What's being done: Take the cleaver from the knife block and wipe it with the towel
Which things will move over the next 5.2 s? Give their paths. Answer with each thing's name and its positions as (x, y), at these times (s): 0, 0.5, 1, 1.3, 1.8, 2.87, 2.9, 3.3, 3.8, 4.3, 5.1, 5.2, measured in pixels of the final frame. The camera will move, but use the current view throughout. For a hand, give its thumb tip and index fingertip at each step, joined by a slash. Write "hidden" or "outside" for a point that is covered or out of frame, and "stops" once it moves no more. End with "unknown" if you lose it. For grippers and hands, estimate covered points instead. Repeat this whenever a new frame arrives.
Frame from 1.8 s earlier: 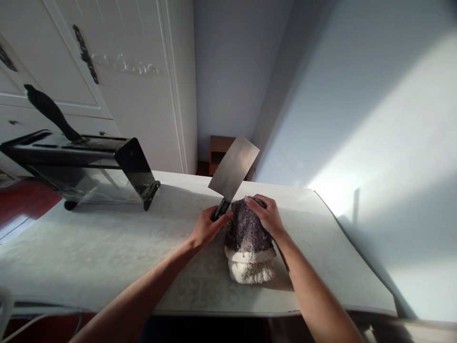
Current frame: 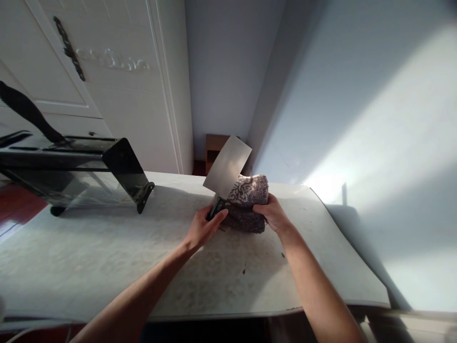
steel cleaver with black handle: (226, 174) (228, 175) (235, 179) (235, 180) (239, 175) (232, 181) (233, 182) (233, 184) (234, 183) (229, 183) (233, 185) (236, 186)
purple-brown and cream towel: (245, 203) (246, 207) (242, 215) (240, 216) (244, 221) (238, 214) (238, 214) (245, 207) (243, 208) (237, 217) (241, 217) (241, 217)
left hand: (227, 211)/(217, 222) (228, 214)/(218, 224) (229, 217)/(222, 224) (229, 219)/(223, 225) (235, 220)/(225, 228) (209, 205)/(210, 240) (211, 205)/(211, 241) (211, 206)/(207, 242) (212, 206)/(206, 245) (204, 202)/(203, 244) (212, 202)/(219, 232) (217, 203)/(222, 232)
right hand: (252, 209)/(251, 198) (256, 194)/(249, 186) (244, 204)/(244, 195) (238, 211)/(229, 202) (245, 205)/(240, 200) (237, 207)/(238, 200) (238, 207)/(237, 201) (233, 222)/(227, 209) (233, 220)/(226, 211) (244, 199)/(241, 201) (247, 195)/(248, 190) (247, 195)/(249, 191)

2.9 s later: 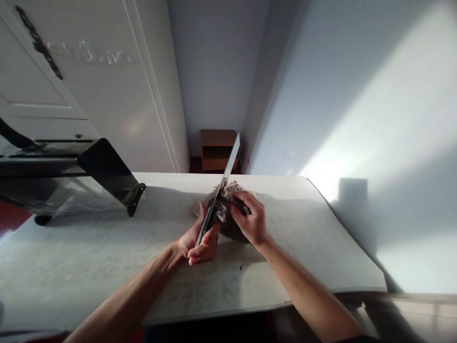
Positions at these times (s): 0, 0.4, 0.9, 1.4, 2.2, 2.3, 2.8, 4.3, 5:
purple-brown and cream towel: (231, 212) (237, 204) (235, 205) (231, 214) (236, 214) (236, 214) (237, 209) (235, 202) (233, 217)
left hand: (203, 204)/(204, 241) (203, 205)/(201, 242) (204, 205)/(198, 246) (195, 202)/(196, 245) (204, 200)/(212, 231) (209, 201)/(216, 231) (225, 215)/(212, 222) (218, 213)/(212, 220) (221, 216)/(206, 224)
right hand: (230, 205)/(229, 198) (225, 221)/(218, 208) (225, 218)/(218, 210) (237, 196)/(235, 197) (241, 191)/(242, 186) (240, 191)/(243, 186) (249, 186)/(252, 184) (224, 211)/(215, 202) (237, 195)/(234, 193)

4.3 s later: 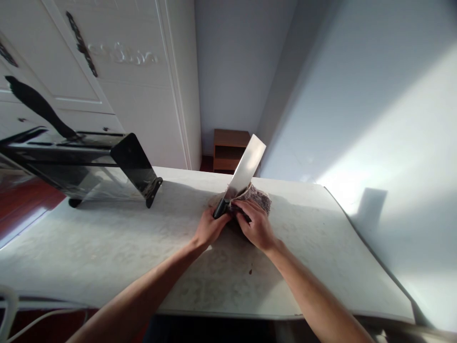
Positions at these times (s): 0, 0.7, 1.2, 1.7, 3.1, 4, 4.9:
steel cleaver with black handle: (241, 175) (241, 177) (257, 188) (247, 183) (248, 202) (241, 193) (222, 170)
purple-brown and cream towel: (250, 204) (245, 219) (243, 222) (254, 212) (295, 193) (283, 192) (258, 199)
left hand: (232, 213)/(224, 219) (236, 217)/(219, 223) (236, 225)/(217, 228) (233, 220)/(217, 223) (224, 223)/(209, 226) (220, 215)/(207, 218) (224, 206)/(213, 209)
right hand: (238, 212)/(230, 202) (251, 197)/(249, 195) (251, 203)/(244, 203) (271, 190)/(266, 190) (310, 180)/(306, 177) (303, 181)/(295, 175) (260, 189)/(255, 187)

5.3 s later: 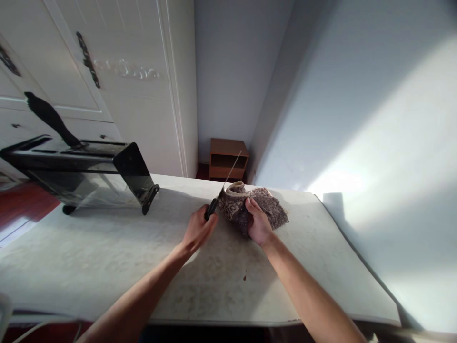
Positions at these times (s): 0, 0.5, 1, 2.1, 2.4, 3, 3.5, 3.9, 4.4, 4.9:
steel cleaver with black handle: (226, 181) (234, 186) (243, 191) (253, 184) (251, 182) (248, 179) (252, 182) (249, 179) (240, 176) (254, 174)
left hand: (214, 215)/(213, 219) (215, 221)/(214, 205) (218, 226)/(221, 203) (229, 217)/(221, 213) (230, 222)/(226, 229) (231, 226)/(228, 222) (230, 226)/(229, 222) (230, 224)/(226, 221) (234, 225)/(230, 218) (230, 215)/(224, 221)
right hand: (245, 201)/(243, 198) (232, 209)/(228, 205) (226, 214)/(223, 206) (235, 205)/(233, 201) (234, 207)/(233, 204) (236, 205)/(234, 201) (244, 198)/(241, 206) (229, 213)/(226, 203) (225, 214)/(224, 205) (244, 199)/(243, 196)

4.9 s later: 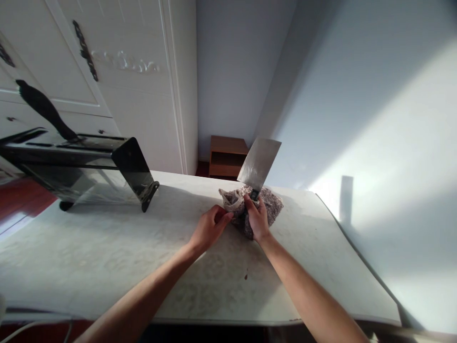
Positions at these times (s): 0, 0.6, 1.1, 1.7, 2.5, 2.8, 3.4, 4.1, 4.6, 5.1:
steel cleaver with black handle: (257, 171) (255, 171) (262, 167) (263, 173) (258, 182) (261, 185) (250, 190) (237, 186) (242, 187) (245, 190)
left hand: (232, 213)/(226, 219) (241, 230)/(238, 232) (239, 222)/(231, 216) (242, 225)/(233, 206) (243, 229)/(241, 215) (240, 230)/(237, 219) (233, 227)/(232, 218) (227, 215)/(221, 217) (224, 218)/(220, 213) (218, 219)/(217, 211)
right hand: (246, 197)/(245, 195) (251, 194)/(248, 197) (240, 203)/(243, 200) (236, 209)/(242, 200) (245, 202)/(248, 200) (251, 197)/(252, 195) (244, 202)/(246, 196) (234, 225)/(225, 209) (241, 210)/(240, 206) (233, 212)/(235, 209)

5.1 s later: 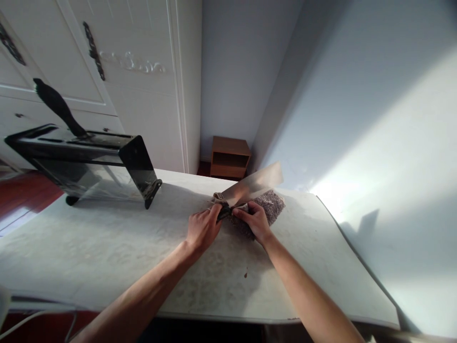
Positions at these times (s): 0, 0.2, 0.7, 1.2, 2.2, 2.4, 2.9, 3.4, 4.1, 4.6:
steel cleaver with black handle: (246, 190) (245, 187) (242, 182) (246, 186) (243, 183) (245, 186) (234, 181) (232, 176) (240, 183) (240, 188)
left hand: (219, 217)/(219, 210) (220, 216)/(218, 210) (227, 216)/(223, 209) (226, 215)/(222, 208) (223, 215)/(220, 207) (224, 217)/(222, 209) (228, 212)/(223, 211) (228, 211)/(221, 217) (231, 220)/(228, 221) (231, 225)/(225, 224)
right hand: (234, 211)/(236, 208) (236, 208)/(236, 206) (238, 202)/(239, 203) (236, 203)/(242, 207) (237, 203)/(242, 207) (235, 204)/(239, 205) (235, 204)/(237, 203) (240, 203)/(241, 200) (235, 207)/(240, 204) (233, 207)/(238, 206)

